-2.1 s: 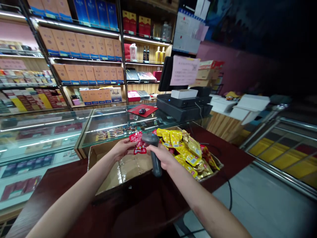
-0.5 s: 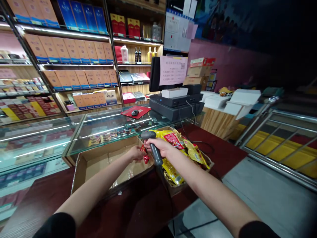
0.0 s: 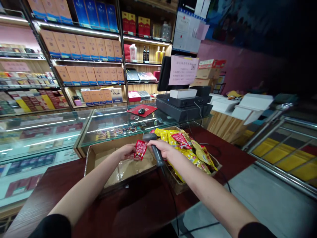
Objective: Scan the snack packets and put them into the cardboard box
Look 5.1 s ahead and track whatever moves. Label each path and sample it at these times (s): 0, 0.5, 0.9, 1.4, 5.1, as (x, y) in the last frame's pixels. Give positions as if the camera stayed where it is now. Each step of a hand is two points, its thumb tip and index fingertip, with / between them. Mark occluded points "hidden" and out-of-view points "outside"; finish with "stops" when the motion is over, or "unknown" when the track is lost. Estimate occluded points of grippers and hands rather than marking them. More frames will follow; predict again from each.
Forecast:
gray handheld barcode scanner: (154, 146) (141, 149) (133, 170) (132, 175) (149, 158)
shallow cardboard box with dark blue sides: (119, 164) (119, 164) (119, 164) (119, 164) (264, 144)
red snack packet: (140, 150) (127, 152) (123, 147) (124, 148) (172, 150)
left hand: (139, 153)/(143, 147) (127, 153)/(129, 151) (125, 150)/(125, 148) (125, 150)/(125, 148) (164, 161)/(157, 159)
right hand: (148, 145)/(149, 144) (134, 147)/(133, 144) (124, 166)/(126, 167) (122, 171)/(125, 176) (242, 153)/(240, 151)

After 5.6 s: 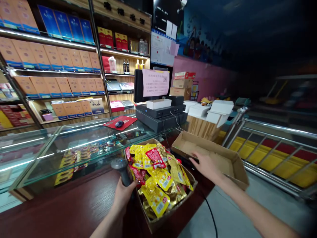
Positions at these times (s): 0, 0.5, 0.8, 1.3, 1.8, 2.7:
gray handheld barcode scanner: (123, 173) (111, 175) (78, 191) (40, 217) outside (32, 206)
shallow cardboard box with dark blue sides: (211, 159) (208, 162) (208, 162) (212, 159) (168, 203) (162, 177)
shallow cardboard box with green print: (158, 184) (151, 192) (124, 210) (105, 224) (105, 224) (95, 229)
heap of yellow, red and gold snack packets: (158, 177) (150, 186) (124, 203) (104, 216) (104, 216) (97, 219)
red snack packet: (156, 158) (148, 165) (122, 182) (101, 194) stops
red snack packet: (138, 176) (126, 181) hidden hidden hidden hidden
left hand: (137, 179)/(131, 175) (122, 186)/(119, 180) (89, 204)/(88, 198) (55, 229)/(53, 225) outside (41, 220)/(47, 214)
right hand: (191, 160)/(189, 157) (172, 173)/(172, 173) (151, 194)/(152, 194) (205, 165)/(207, 164) (157, 192)/(161, 184) (127, 207)/(123, 191)

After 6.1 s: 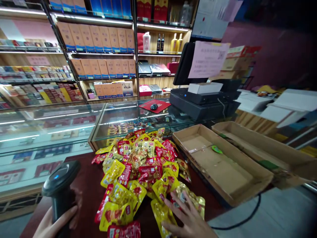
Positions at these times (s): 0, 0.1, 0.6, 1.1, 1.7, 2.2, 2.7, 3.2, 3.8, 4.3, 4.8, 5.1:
gray handheld barcode scanner: (61, 196) (62, 199) (120, 217) (177, 231) (166, 223) (163, 222) (155, 228) (155, 228) (183, 195) (243, 177) (256, 169) (208, 174)
red snack packet: (124, 231) (124, 231) (124, 231) (129, 236) (128, 229) (142, 161) (144, 162) (144, 161) (151, 163) (199, 153) (207, 162) (207, 162)
left hand: (79, 207)/(79, 195) (79, 211)/(80, 201) outside/(127, 230) outside outside (145, 166)/(143, 163) (147, 169)/(140, 169) (147, 170)/(140, 170) (160, 173)/(154, 171) (213, 164)/(208, 158) (216, 155)/(207, 149) (177, 163)/(173, 156)
right hand: outside/(165, 227) outside/(156, 212) outside/(144, 216) (167, 220)/(162, 221) (158, 232)/(162, 231) (152, 224)/(154, 219) (143, 232)/(144, 221) (143, 232)/(144, 221) (175, 194)/(170, 182) (232, 167)/(230, 168) (246, 163)/(237, 156) (197, 169)/(194, 164)

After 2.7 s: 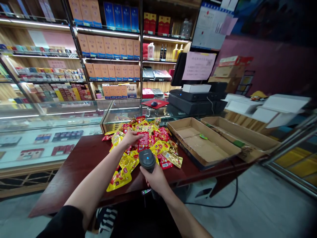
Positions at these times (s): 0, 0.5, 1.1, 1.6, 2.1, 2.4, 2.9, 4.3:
gray handheld barcode scanner: (149, 168) (149, 168) (168, 146) (210, 140) (220, 135) (188, 141) (175, 137) (161, 140)
red snack packet: (143, 141) (143, 140) (150, 142) (190, 137) (194, 146) stops
left hand: (145, 136)/(140, 138) (145, 136)/(140, 138) (154, 136)/(150, 138) (192, 134)/(190, 132) (196, 129)/(191, 128) (166, 131)/(164, 129) (129, 161)/(128, 159) unknown
right hand: (141, 167)/(142, 166) (141, 167)/(142, 166) (162, 144)/(160, 141) (204, 134)/(203, 135) (213, 131)/(209, 129) (181, 137)/(179, 135) (167, 135)/(167, 132) (155, 137)/(154, 133)

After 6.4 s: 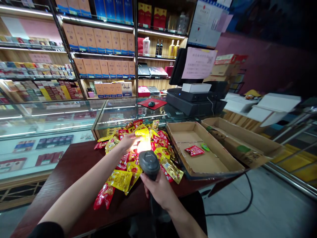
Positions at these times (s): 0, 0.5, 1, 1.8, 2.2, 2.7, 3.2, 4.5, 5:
gray handheld barcode scanner: (151, 173) (152, 174) (162, 167) (208, 135) (193, 135) (153, 140) (149, 143) (159, 142) (158, 144)
yellow snack packet: (143, 139) (143, 139) (145, 138) (190, 134) (188, 137) (185, 141) stops
gold snack packet: hidden hidden hidden hidden hidden (137, 140) (136, 139) (146, 143) (146, 144)
left hand: (145, 139)/(142, 137) (145, 139)/(142, 137) (148, 137)/(143, 136) (191, 130)/(190, 130) (175, 130)/(173, 128) (132, 136)/(131, 134) (137, 143)/(133, 136) (148, 155)/(147, 149) (142, 137)/(141, 138)
right hand: (140, 173)/(145, 178) (140, 173)/(146, 177) (152, 163)/(154, 165) (200, 130)/(201, 130) (185, 129)/(185, 131) (142, 135)/(144, 135) (139, 137)/(143, 138) (151, 139)/(153, 138) (150, 142)/(152, 139)

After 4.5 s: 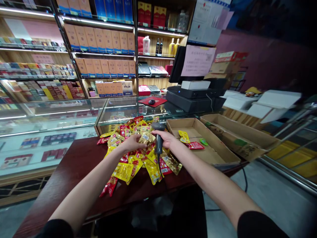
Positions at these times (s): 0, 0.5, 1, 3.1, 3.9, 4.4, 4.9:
gray handheld barcode scanner: (158, 136) (158, 137) (158, 142) (151, 155) (206, 139) (222, 140) (158, 143)
gold snack packet: (146, 136) (146, 137) (147, 137) (144, 132) (190, 141) (204, 156) (204, 156)
gold snack packet: hidden hidden hidden hidden hidden (151, 132) (143, 133)
left hand: (148, 147)/(147, 142) (143, 131)/(142, 132) (143, 130)/(144, 129) (143, 130)/(141, 129) (190, 134)/(190, 134) (204, 138)/(203, 137) (138, 138)/(139, 135)
right hand: (151, 133)/(153, 132) (150, 136)/(152, 133) (154, 136)/(156, 135) (143, 151)/(144, 154) (198, 134)/(198, 135) (214, 134)/(214, 132) (152, 138)/(151, 135)

